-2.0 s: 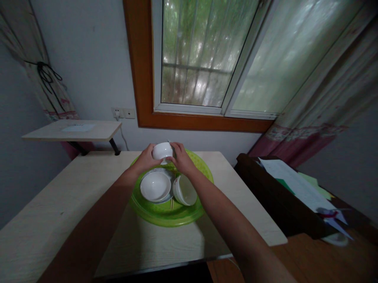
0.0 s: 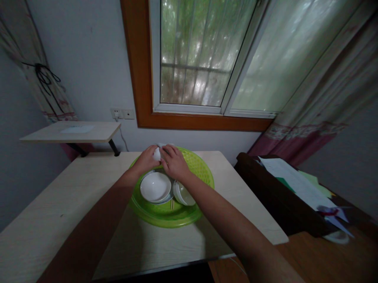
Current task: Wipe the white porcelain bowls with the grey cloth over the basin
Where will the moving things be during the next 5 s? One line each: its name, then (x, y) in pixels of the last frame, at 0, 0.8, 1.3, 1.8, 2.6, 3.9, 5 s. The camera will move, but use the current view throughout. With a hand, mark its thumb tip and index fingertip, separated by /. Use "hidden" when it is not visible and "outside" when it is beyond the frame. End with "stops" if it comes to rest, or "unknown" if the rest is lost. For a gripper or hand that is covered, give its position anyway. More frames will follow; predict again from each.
grey cloth: (164, 147) (165, 147) (170, 158) (168, 155) (169, 157) (170, 160) (170, 165)
right hand: (162, 160)/(159, 149) (161, 161)/(157, 149) (171, 153)/(166, 145) (168, 154)/(163, 146) (166, 155)/(163, 155) (170, 153)/(166, 151) (173, 153)/(167, 146)

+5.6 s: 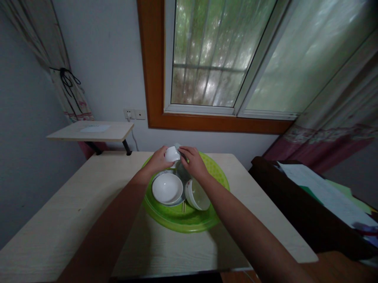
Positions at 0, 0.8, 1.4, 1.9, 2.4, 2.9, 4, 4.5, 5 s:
grey cloth: (182, 164) (186, 165) (184, 164) (182, 161) (186, 163) (185, 163) (186, 156) (175, 145) (182, 158)
right hand: (182, 157)/(176, 150) (191, 151)/(191, 150) (187, 150)/(188, 146) (182, 154)/(177, 146) (186, 152)/(181, 146) (182, 153)/(181, 144) (179, 161)/(181, 143) (175, 161)/(172, 148) (180, 156)/(178, 146)

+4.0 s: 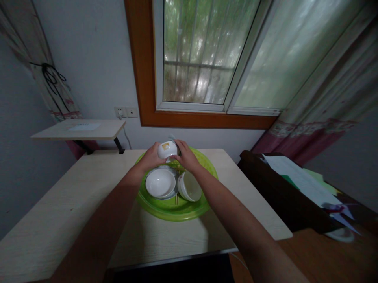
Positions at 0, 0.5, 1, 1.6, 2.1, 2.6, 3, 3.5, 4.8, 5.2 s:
white porcelain bowl with flower pattern: (167, 149) (162, 150) (164, 150) (166, 149) (158, 147) (165, 147) (164, 148) (166, 150) (165, 146) (166, 149)
grey cloth: (178, 152) (167, 141) (174, 154) (177, 160) (165, 141) (175, 161) (173, 153) (174, 154) (173, 161) (173, 157)
left hand: (167, 160)/(163, 150) (165, 157)/(161, 147) (165, 158)/(165, 149) (166, 159)/(164, 148) (164, 152)/(158, 144) (165, 156)/(159, 146) (166, 157)/(161, 148) (167, 159)/(163, 149) (165, 155)/(158, 146) (166, 160)/(163, 150)
right hand: (172, 156)/(173, 140) (168, 157)/(164, 144) (172, 152)/(170, 142) (176, 148)/(174, 140) (167, 156)/(161, 147) (176, 147)/(174, 142) (172, 151)/(170, 140) (175, 148)/(170, 140) (177, 147)/(173, 140) (174, 150)/(170, 142)

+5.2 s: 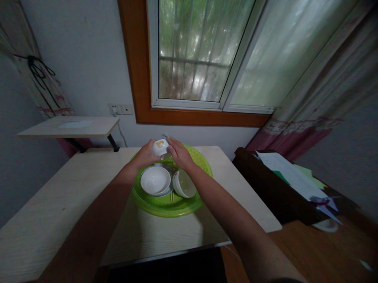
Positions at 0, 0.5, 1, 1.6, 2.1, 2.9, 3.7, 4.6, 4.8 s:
grey cloth: (168, 155) (174, 160) (174, 160) (174, 148) (164, 140) (170, 159) (167, 158) (163, 139) (166, 158)
right hand: (169, 147)/(165, 139) (174, 142)/(169, 140) (167, 152)/(172, 138) (166, 153)/(170, 135) (161, 155)/(158, 143) (168, 149)/(168, 137) (165, 149)/(165, 138) (159, 154)/(156, 142) (165, 149)/(165, 137)

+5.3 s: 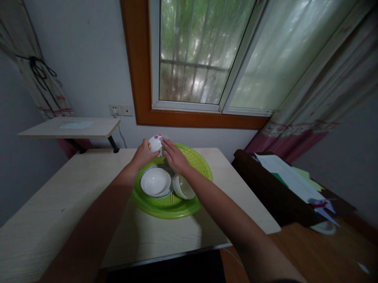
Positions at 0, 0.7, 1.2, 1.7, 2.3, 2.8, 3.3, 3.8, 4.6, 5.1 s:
white porcelain bowl with flower pattern: (155, 144) (157, 142) (155, 141) (156, 146) (164, 144) (163, 147) (157, 148) (159, 147) (155, 149) (161, 146)
grey cloth: (165, 156) (167, 159) (165, 142) (165, 156) (171, 163) (173, 148) (165, 154) (166, 157) (163, 143) (168, 161)
right hand: (164, 153)/(160, 142) (167, 149)/(166, 138) (161, 158)/(156, 146) (165, 152)/(162, 138) (167, 153)/(173, 137) (168, 154)/(169, 137) (162, 156)/(160, 141) (168, 148)/(166, 137) (161, 157)/(154, 147) (171, 147)/(169, 139)

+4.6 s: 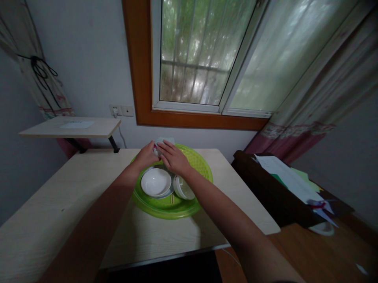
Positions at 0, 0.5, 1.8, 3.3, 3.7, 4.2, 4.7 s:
white porcelain bowl with flower pattern: (156, 149) (162, 147) (162, 145) (165, 146) (164, 148) (158, 147) (161, 146)
grey cloth: (164, 143) (169, 162) (172, 160) (174, 163) (176, 161) (166, 151) (168, 158)
right hand: (162, 157)/(155, 147) (172, 148)/(170, 140) (177, 145)/(173, 141) (168, 151)/(176, 136) (168, 154)/(173, 136) (170, 152)/(164, 141) (172, 147)/(170, 139)

